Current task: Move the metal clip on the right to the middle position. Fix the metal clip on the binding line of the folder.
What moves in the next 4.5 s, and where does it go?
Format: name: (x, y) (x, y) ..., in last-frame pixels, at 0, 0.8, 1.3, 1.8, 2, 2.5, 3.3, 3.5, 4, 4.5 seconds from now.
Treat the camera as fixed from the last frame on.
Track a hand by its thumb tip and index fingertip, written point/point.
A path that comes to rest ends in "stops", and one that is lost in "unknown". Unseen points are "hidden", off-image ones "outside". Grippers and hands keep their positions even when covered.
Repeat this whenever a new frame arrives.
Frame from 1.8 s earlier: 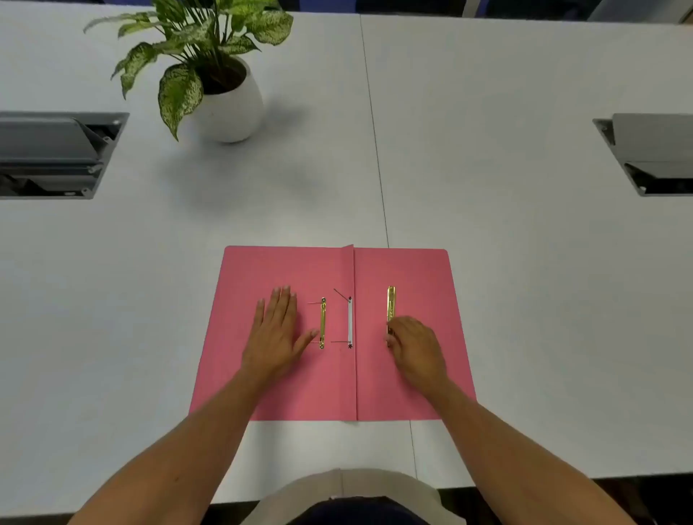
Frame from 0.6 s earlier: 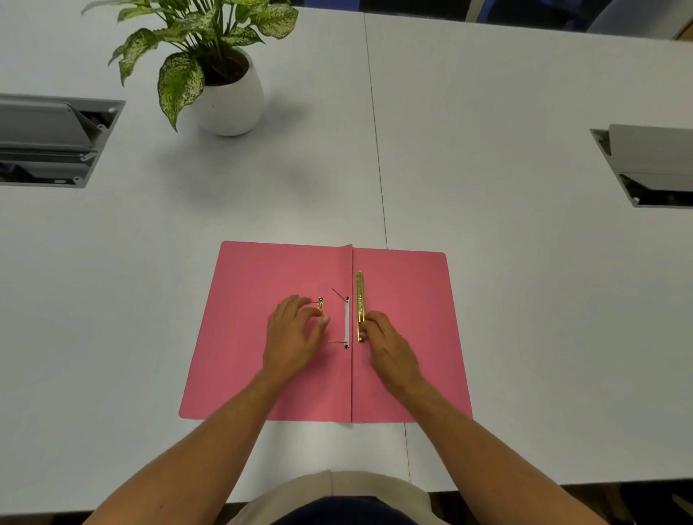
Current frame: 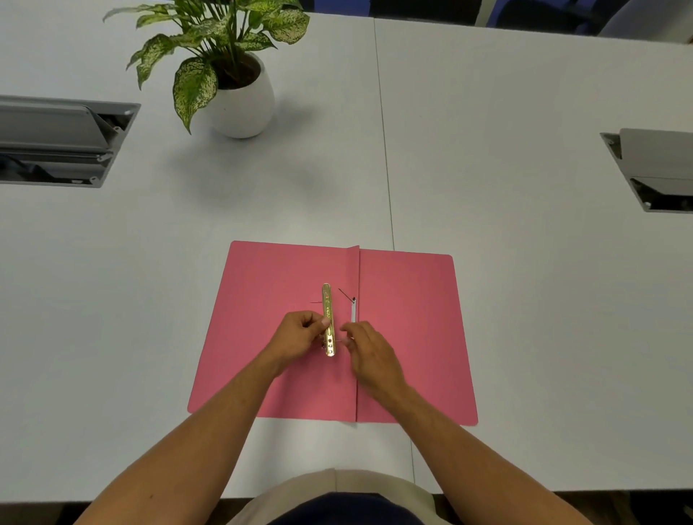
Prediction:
gold metal clip bar: (328, 319) (333, 319) (339, 320) (338, 316) (340, 315) (344, 315) (347, 316) (348, 314) (349, 314) (353, 320)
left hand: (329, 320)/(331, 333) (334, 319)/(335, 332) (339, 321)/(342, 334) (339, 317)/(341, 328) (340, 315)/(344, 326) (343, 316)/(347, 327) (346, 316)/(351, 324) (347, 314)/(351, 323) (348, 314)/(353, 322) (352, 318)/(356, 327)
right hand: (345, 339)/(342, 333) (344, 345)/(336, 345) (349, 346)/(337, 344) (349, 342)/(338, 340) (352, 342)/(338, 338) (363, 333)/(354, 319) (354, 298)/(345, 298) (354, 298)/(345, 299) (356, 300)/(346, 299) (362, 302)/(352, 297)

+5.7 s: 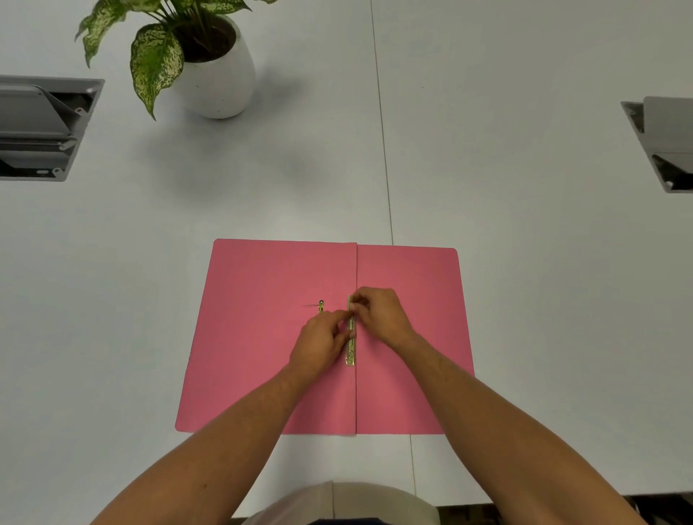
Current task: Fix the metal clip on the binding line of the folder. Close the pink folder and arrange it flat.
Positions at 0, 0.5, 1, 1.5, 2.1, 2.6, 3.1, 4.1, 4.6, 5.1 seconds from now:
gold metal clip bar: (351, 330) (353, 324) (351, 324) (347, 335) (344, 375) (346, 378) (347, 373) (346, 376) (364, 391) (364, 391)
pink folder: (331, 338) (331, 338) (331, 338) (331, 338) (331, 338) (331, 338) (331, 338) (331, 338) (331, 338) (347, 327)
left hand: (353, 329)/(352, 315) (353, 329)/(353, 321) (352, 330)/(351, 326) (348, 328)/(352, 321) (345, 345)/(352, 327) (343, 348)/(349, 321) (345, 350)/(350, 320) (347, 342)/(350, 318) (301, 341)/(299, 321) (267, 339)/(229, 326)
right hand: (355, 305)/(351, 303) (352, 294)/(348, 296) (354, 296)/(356, 296) (357, 330)/(357, 314) (358, 364)/(353, 358) (354, 368)/(349, 362) (358, 370)/(351, 372) (351, 380)/(349, 377) (356, 364)/(356, 346) (376, 351)/(375, 334)

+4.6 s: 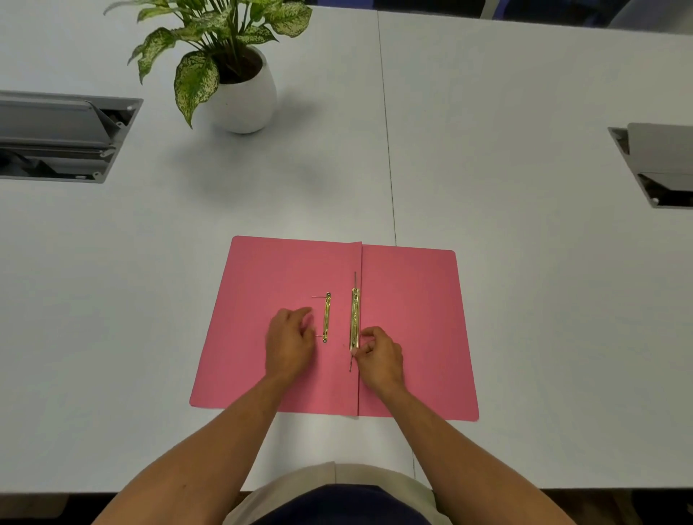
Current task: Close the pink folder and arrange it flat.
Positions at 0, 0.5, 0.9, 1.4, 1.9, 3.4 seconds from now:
pink folder: (340, 328) (353, 318) (366, 315) (342, 290) (382, 282) (344, 244)
left hand: (310, 328)/(309, 311) (278, 326)/(243, 313) (258, 296)/(237, 296) (267, 219)/(259, 240) (370, 272)/(363, 264) (293, 269)/(292, 252)
right hand: (360, 352)/(361, 336) (379, 341)/(378, 325) (400, 336)/(387, 324) (332, 323)/(338, 306) (431, 234)/(400, 240) (392, 264)/(407, 248)

